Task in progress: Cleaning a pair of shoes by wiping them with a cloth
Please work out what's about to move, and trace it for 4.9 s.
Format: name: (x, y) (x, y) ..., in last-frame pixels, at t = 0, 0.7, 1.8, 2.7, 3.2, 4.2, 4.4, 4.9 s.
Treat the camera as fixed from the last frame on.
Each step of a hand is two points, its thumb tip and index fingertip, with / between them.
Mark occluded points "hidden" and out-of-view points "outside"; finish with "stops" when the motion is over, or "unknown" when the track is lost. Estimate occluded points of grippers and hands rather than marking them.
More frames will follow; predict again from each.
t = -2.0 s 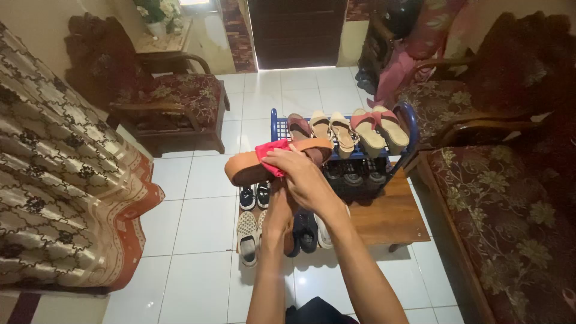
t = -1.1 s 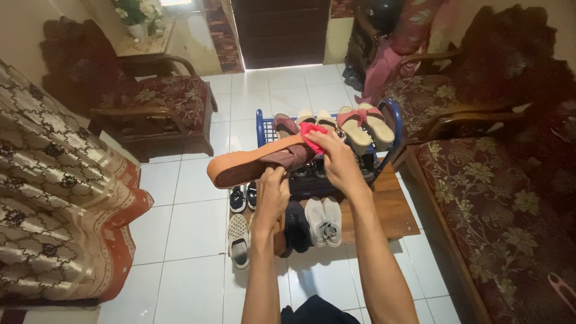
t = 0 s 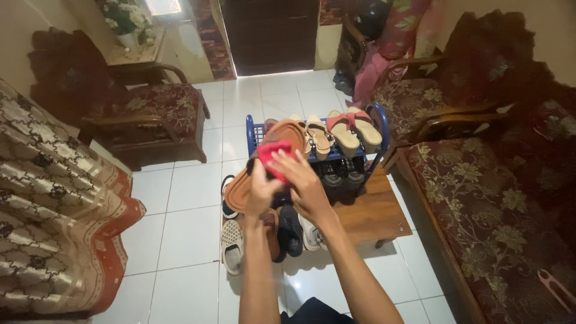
tan sandal with brown crossed straps: (263, 167) (268, 151) (276, 157) (280, 146) (296, 151) (288, 152) (285, 155) (278, 147)
red cloth: (275, 158) (290, 162) (303, 132) (301, 147) (327, 146) (289, 137) (275, 138) (307, 136)
left hand: (281, 180)/(276, 148) (244, 150)/(257, 116) (278, 157)/(270, 134) (274, 144)/(266, 125) (290, 153)/(292, 138) (297, 171)/(282, 158) (293, 166)/(283, 147) (287, 160)/(271, 151)
right hand: (290, 179)/(272, 160) (301, 183)/(286, 159) (316, 156)/(300, 128) (310, 166)/(299, 140) (315, 153)/(324, 136) (296, 151)/(284, 126) (290, 155)/(271, 132) (316, 155)/(307, 129)

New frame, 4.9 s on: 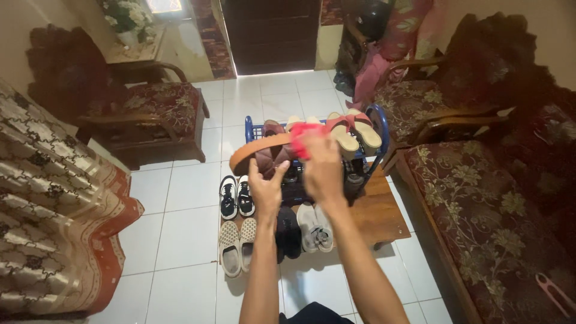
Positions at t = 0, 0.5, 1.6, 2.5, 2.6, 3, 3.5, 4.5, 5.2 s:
tan sandal with brown crossed straps: (278, 149) (284, 149) (277, 159) (285, 159) (286, 161) (287, 160) (284, 162) (290, 170) (295, 162)
red cloth: (307, 139) (328, 135) (323, 148) (304, 154) (319, 152) (346, 149) (312, 161) (320, 163) (327, 148)
left hand: (286, 162)/(271, 153) (283, 165)/(267, 158) (278, 175)/(264, 169) (290, 177)/(274, 161) (288, 175)/(268, 159) (278, 178)/(260, 159) (286, 174)/(279, 165) (285, 176)/(275, 173) (288, 179)/(286, 167)
right hand: (316, 158)/(307, 131) (336, 153)/(323, 129) (336, 166)/(316, 143) (308, 170)/(293, 150) (321, 164)/(306, 145) (344, 149)/(340, 143) (319, 184)/(310, 146) (325, 173)/(317, 153) (335, 156)/(327, 133)

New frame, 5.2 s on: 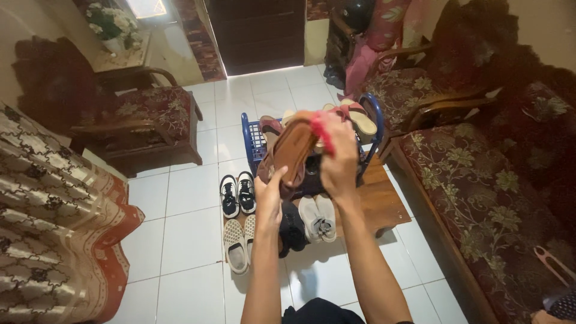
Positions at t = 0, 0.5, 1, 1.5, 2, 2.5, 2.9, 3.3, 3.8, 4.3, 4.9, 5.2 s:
tan sandal with brown crossed straps: (291, 151) (294, 154) (294, 155) (294, 153) (301, 148) (306, 145) (300, 152) (294, 159) (285, 164) (305, 168) (337, 159) (344, 161)
red cloth: (321, 133) (320, 134) (326, 141) (326, 139) (313, 158) (318, 158) (317, 147) (332, 151) (317, 165) (316, 168) (349, 172) (401, 161)
left hand: (285, 168)/(282, 157) (286, 172)/(278, 161) (280, 168)/(275, 153) (279, 165)/(270, 148) (284, 160)/(275, 144) (290, 159)/(279, 145) (287, 164)/(277, 149) (279, 169)/(269, 156) (270, 175)/(260, 161) (289, 176)/(282, 162) (326, 167)/(317, 153) (339, 166)/(327, 153)
right hand: (329, 140)/(320, 119) (335, 144)/(321, 118) (335, 160)/(317, 134) (337, 157)/(314, 134) (324, 170)/(304, 163) (323, 174)/(306, 159) (323, 163)/(307, 143) (341, 165)/(320, 146) (328, 185)/(308, 162) (320, 183)/(303, 171) (353, 184)/(341, 171) (411, 169)/(399, 156)

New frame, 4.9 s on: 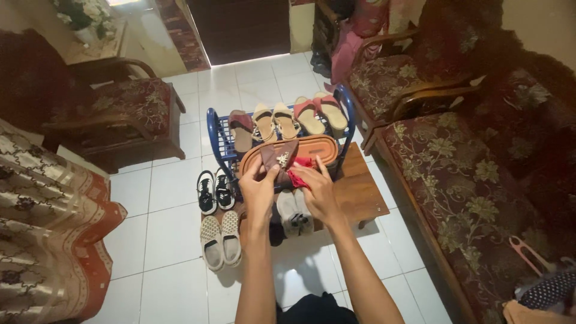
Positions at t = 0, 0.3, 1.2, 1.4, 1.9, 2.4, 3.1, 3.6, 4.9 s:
tan sandal with brown crossed straps: (289, 158) (296, 161) (330, 177) (322, 181) (277, 176) (256, 181) (252, 186) (244, 180) (241, 185)
red cloth: (301, 172) (356, 160) (343, 174) (337, 173) (296, 186) (314, 159) (285, 165) stops
left hand: (276, 167)/(269, 152) (290, 166)/(280, 152) (326, 179)/(323, 157) (315, 180)/(303, 164) (271, 171)/(272, 179) (254, 172)/(255, 165) (258, 169)/(263, 164) (260, 160)/(260, 167) (250, 162)/(252, 173)
right hand: (306, 183)/(292, 171) (366, 167)/(353, 154) (345, 181)/(343, 162) (338, 182)/(338, 162) (295, 192)/(298, 171) (321, 149)/(316, 148) (290, 181)/(275, 168) (285, 185)/(278, 176) (282, 179)/(266, 168)

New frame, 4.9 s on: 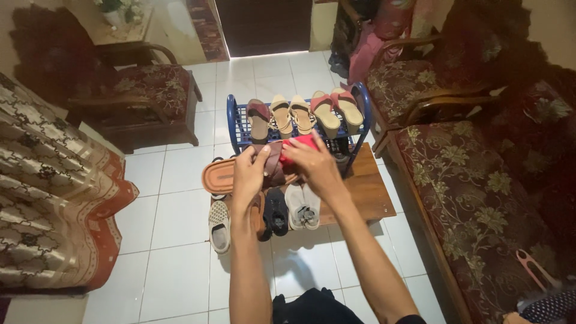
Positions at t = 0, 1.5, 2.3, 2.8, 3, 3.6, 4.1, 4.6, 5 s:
tan sandal with brown crossed straps: (257, 168) (251, 178) (242, 173) (320, 154) (342, 150) (368, 182) (345, 184) (342, 174) (341, 165)
red cloth: (298, 149) (287, 168) (296, 162) (334, 159) (354, 166) (381, 179) hidden hidden hidden
left hand: (268, 147)/(268, 158) (255, 154)/(258, 163) (248, 152)/(252, 158) (313, 148)/(318, 149) (335, 149)/(338, 150) (355, 182)/(347, 177) (338, 177)/(336, 177) (334, 167)/(332, 165) (333, 158)/(332, 159)
right hand: (296, 166)/(283, 154) (293, 184)/(276, 179) (304, 173)/(289, 171) (339, 170)/(337, 149) (348, 173)/(360, 147) (381, 180)/(380, 172) (354, 179)/(352, 172) (354, 168)/(353, 165) (352, 164)/(351, 164)

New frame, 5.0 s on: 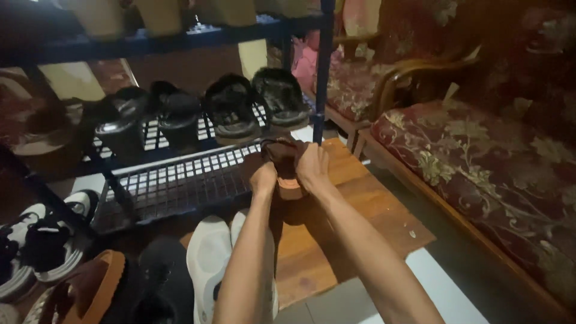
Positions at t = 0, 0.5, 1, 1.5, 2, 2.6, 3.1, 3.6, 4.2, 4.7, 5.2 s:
tan sandal with brown crossed straps: (285, 167) (274, 171) (266, 156) hidden hidden hidden hidden hidden hidden hidden hidden
red cloth: hidden hidden (301, 174) (261, 124) hidden hidden hidden hidden hidden hidden outside
left hand: (270, 164)/(270, 167) (264, 170)/(261, 160) (277, 182)/(270, 177) (249, 145)/(236, 140) unknown
right hand: (301, 150)/(299, 152) (285, 157)/(281, 154) (308, 177)/(306, 156) (293, 104)/(285, 112) unknown

